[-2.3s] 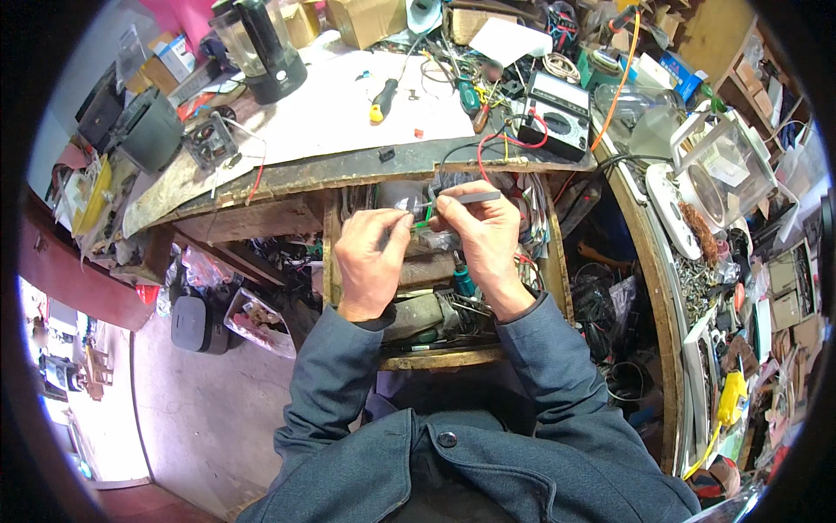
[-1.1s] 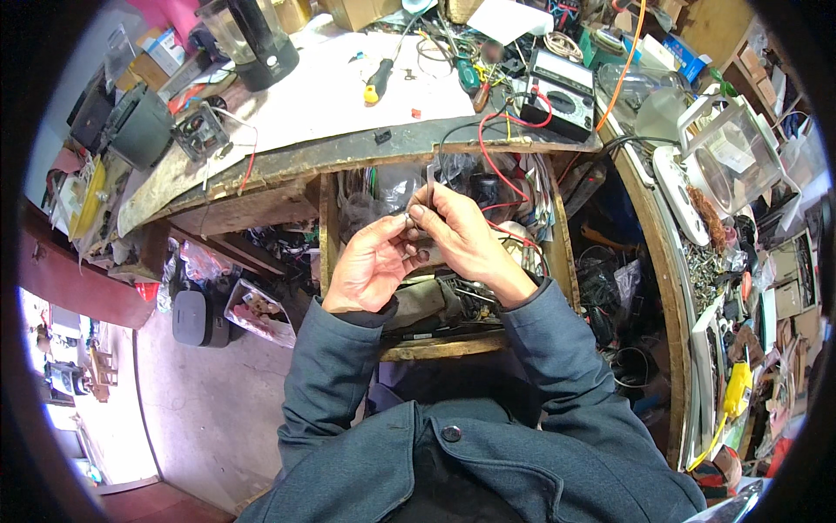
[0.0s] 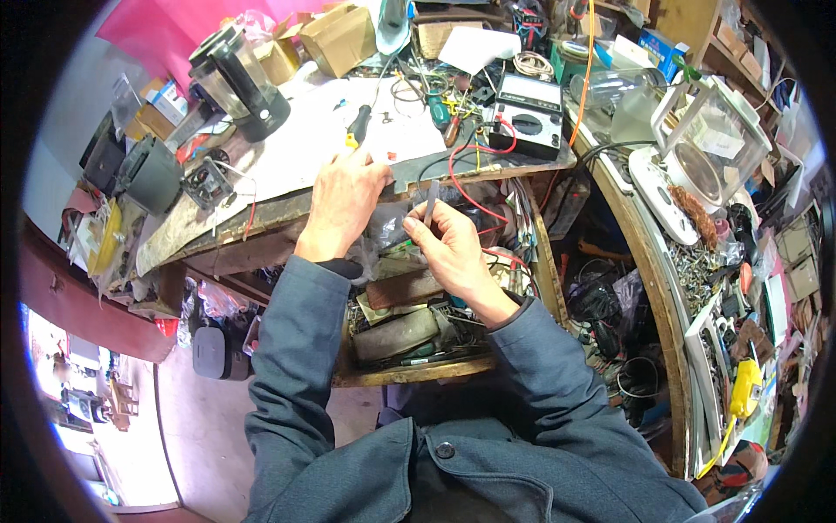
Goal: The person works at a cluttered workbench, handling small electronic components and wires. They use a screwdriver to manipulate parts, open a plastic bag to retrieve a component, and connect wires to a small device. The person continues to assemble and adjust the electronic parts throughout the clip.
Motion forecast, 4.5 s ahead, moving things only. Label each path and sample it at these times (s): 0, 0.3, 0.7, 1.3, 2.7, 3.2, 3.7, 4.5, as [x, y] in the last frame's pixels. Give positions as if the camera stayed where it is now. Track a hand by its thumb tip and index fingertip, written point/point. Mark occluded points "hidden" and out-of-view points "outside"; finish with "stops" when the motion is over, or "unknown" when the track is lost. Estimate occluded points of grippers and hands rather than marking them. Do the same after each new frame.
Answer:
flat metal tweezers: [430, 207] [429, 208] [426, 209] [414, 239] [381, 298] stops
small black switch housing: [373, 182] [373, 182] [360, 182] [352, 260] [354, 295] stops
left hand: [383, 180]/[383, 177] [376, 179]/[383, 168] [351, 188]/[360, 166] [352, 269]/[341, 254] [357, 304]/[340, 295] stops
right hand: [409, 223]/[412, 225] [409, 222]/[412, 225] [405, 226]/[408, 227] [393, 250]/[386, 237] [367, 302]/[370, 294] stops

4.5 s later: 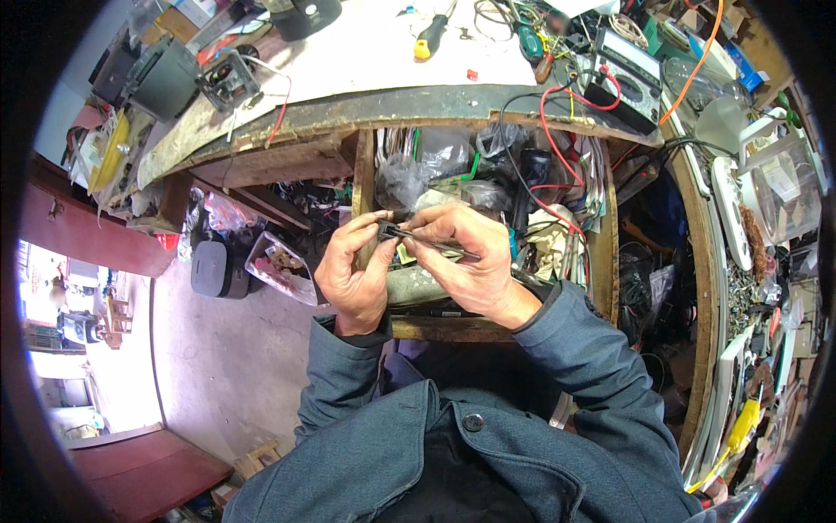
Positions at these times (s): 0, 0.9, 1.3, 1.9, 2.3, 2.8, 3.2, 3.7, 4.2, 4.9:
flat metal tweezers: [434, 243] [434, 242] [434, 243] [433, 242] [433, 242] [445, 190] [410, 228] stops
small black switch housing: [388, 230] [390, 233] [389, 232] [388, 234] [388, 232] [381, 221] [374, 219] [389, 228] [393, 227] [397, 228]
left hand: [392, 240]/[374, 229] [390, 242]/[379, 219] [390, 242]/[377, 219] [391, 242]/[378, 221] [388, 240]/[376, 219] [390, 231]/[373, 206] [387, 231]/[369, 208] [395, 237]/[386, 213] [396, 239]/[388, 215] [400, 242]/[392, 218]
right hand: [414, 245]/[425, 237] [415, 246]/[426, 239] [415, 246]/[424, 239] [415, 248]/[425, 239] [417, 245]/[426, 238] [428, 218]/[433, 189] [419, 235]/[421, 228] [426, 241]/[427, 231] [423, 243]/[437, 239] [428, 238]/[435, 234]

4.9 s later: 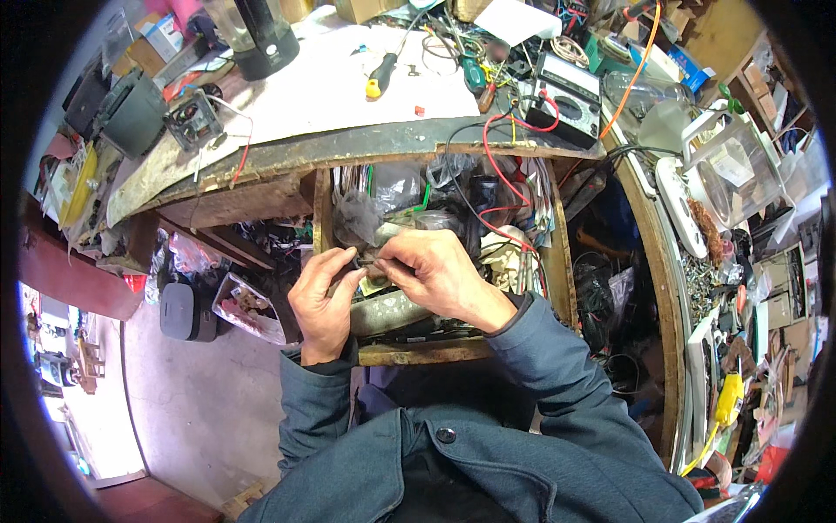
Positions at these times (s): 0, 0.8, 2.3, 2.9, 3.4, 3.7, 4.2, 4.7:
flat metal tweezers: [372, 264] [390, 235] hidden hidden hidden hidden hidden [431, 187]
small black switch housing: [357, 261] [343, 258] [353, 260] [358, 261] [359, 262] [362, 264] [364, 264] [347, 208]
left hand: [360, 275]/[351, 252] [348, 267]/[338, 247] [354, 271]/[344, 249] [358, 272]/[352, 250] [360, 272]/[354, 251] [361, 274]/[356, 253] [360, 276]/[356, 255] [347, 221]/[341, 197]
right hand: [386, 268]/[392, 264] [399, 240]/[394, 234] [377, 283]/[371, 265] [388, 290]/[373, 273] [390, 290]/[375, 273] [395, 288]/[379, 273] [394, 279]/[381, 269] [410, 211]/[417, 207]

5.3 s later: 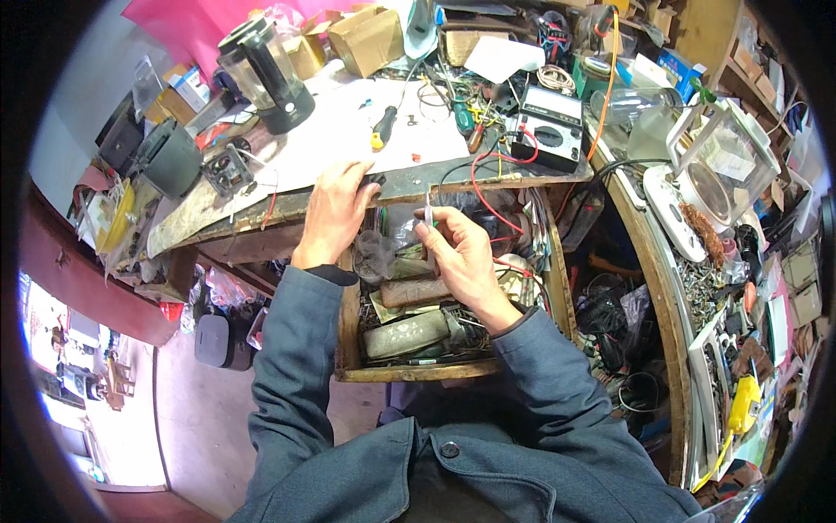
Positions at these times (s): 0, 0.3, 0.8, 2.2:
flat metal tweezers: [428, 220] [439, 214] [435, 217] [445, 238]
left hand: [376, 187]/[374, 170] [402, 186]/[403, 180] [408, 183]/[409, 178] [411, 240]/[405, 232]

